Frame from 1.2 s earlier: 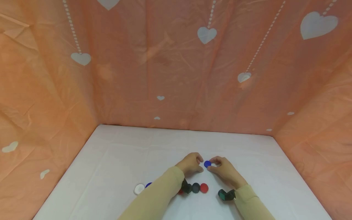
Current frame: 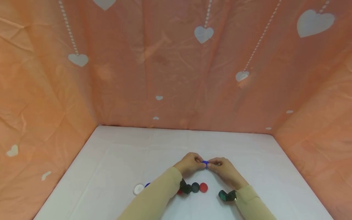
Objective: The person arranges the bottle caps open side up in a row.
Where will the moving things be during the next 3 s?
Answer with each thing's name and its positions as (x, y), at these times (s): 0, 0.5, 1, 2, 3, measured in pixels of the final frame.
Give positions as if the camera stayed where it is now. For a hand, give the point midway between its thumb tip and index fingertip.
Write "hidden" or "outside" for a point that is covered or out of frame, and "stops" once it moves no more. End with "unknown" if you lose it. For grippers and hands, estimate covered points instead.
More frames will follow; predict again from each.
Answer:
small blue bottle cap: (205, 164) (206, 160) (206, 163) (207, 168) (211, 185)
left hand: (202, 165) (202, 162) (203, 165) (203, 166) (207, 190)
right hand: (205, 164) (205, 161) (207, 162) (206, 170) (211, 187)

